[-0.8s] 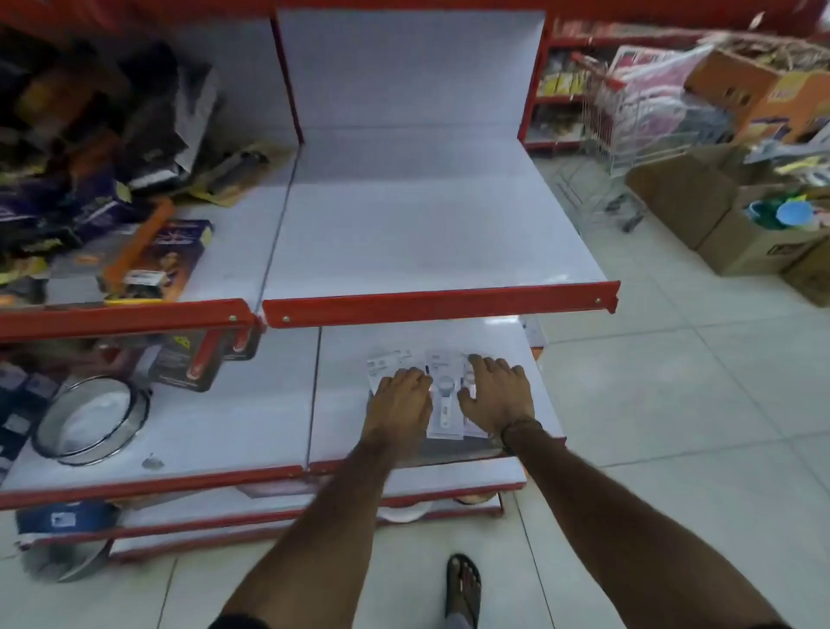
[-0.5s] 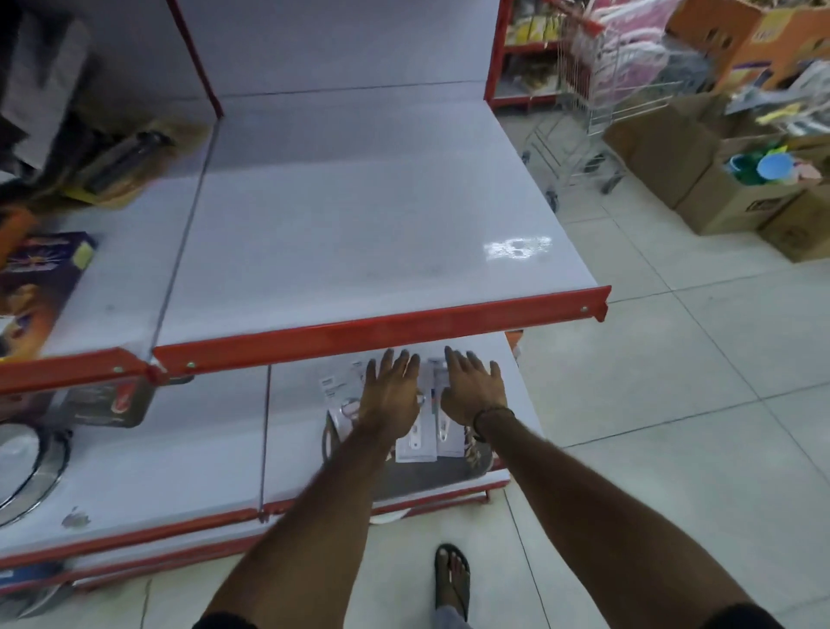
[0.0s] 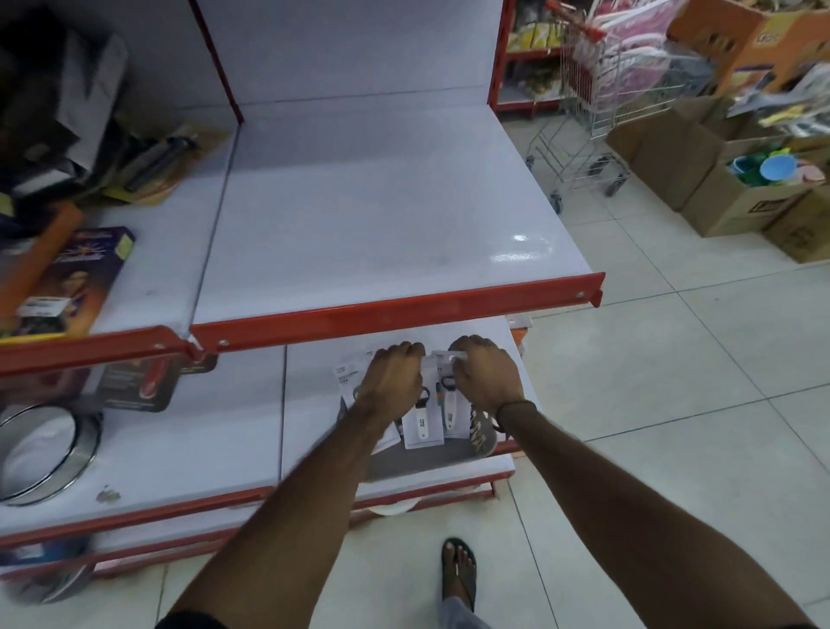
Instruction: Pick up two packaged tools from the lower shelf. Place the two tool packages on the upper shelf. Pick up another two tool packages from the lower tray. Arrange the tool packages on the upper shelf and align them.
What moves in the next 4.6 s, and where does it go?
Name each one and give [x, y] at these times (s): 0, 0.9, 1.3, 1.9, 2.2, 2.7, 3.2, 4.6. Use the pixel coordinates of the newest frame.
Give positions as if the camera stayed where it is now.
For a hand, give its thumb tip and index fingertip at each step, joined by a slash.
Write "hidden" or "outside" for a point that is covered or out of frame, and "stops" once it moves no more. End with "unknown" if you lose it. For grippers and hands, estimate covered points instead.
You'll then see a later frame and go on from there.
packaged white-handled opener: [421, 405] [239, 259] [290, 254] [302, 268] stops
packaged white-handled opener: [454, 397] [359, 251] [356, 239] [349, 259] stops
packaged dark-handled opener: [361, 399] [361, 399] [361, 399] [361, 399] [361, 399] [361, 399] [370, 412] [411, 243]
packaged dark-handled opener: [391, 395] [391, 395] [391, 395] [391, 395] [391, 395] [391, 395] [397, 396] [476, 233]
left hand: [412, 371]/[417, 360] [188, 176]/[208, 174] [263, 197]/[275, 187] [273, 261]/[272, 225] [334, 406]/[342, 399] [348, 405]/[339, 362] [352, 372]/[356, 363] [385, 190]/[408, 191]
right hand: [454, 360]/[453, 352] [368, 160]/[346, 150] [359, 179]/[345, 174] [365, 234]/[351, 220] [389, 388]/[385, 386] [390, 374]/[383, 334] [398, 358]/[391, 347] [479, 169]/[458, 171]

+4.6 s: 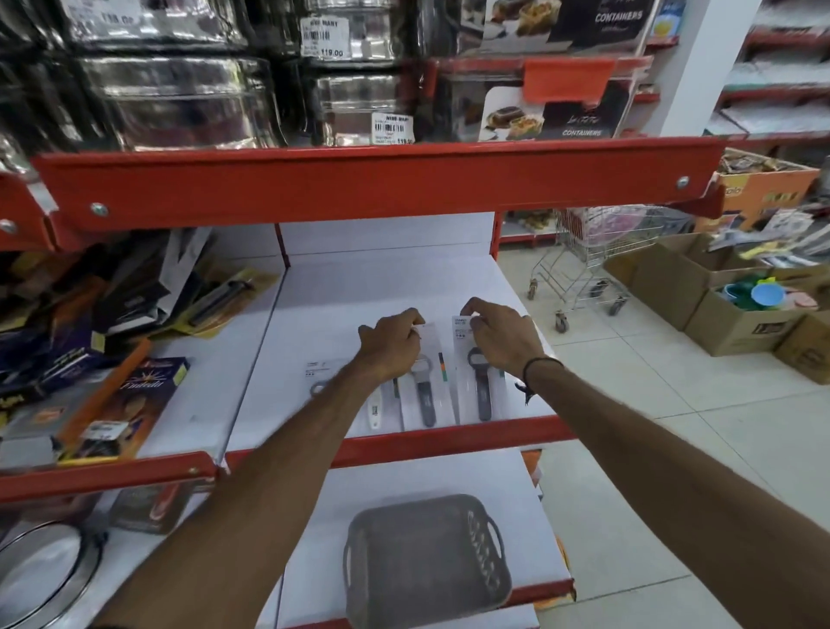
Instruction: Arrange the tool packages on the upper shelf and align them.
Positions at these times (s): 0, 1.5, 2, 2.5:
packaged white-handled opener: [323, 386] [298, 418] [291, 415] [291, 415]
packaged dark-handled opener: [480, 372] [472, 398] [472, 398] [470, 389]
left hand: [404, 334]/[422, 333] [351, 403]/[349, 362] [369, 421]/[369, 381] [409, 423]/[408, 375]
right hand: [481, 320]/[464, 320] [405, 410]/[394, 354] [429, 419]/[415, 371] [485, 410]/[463, 361]

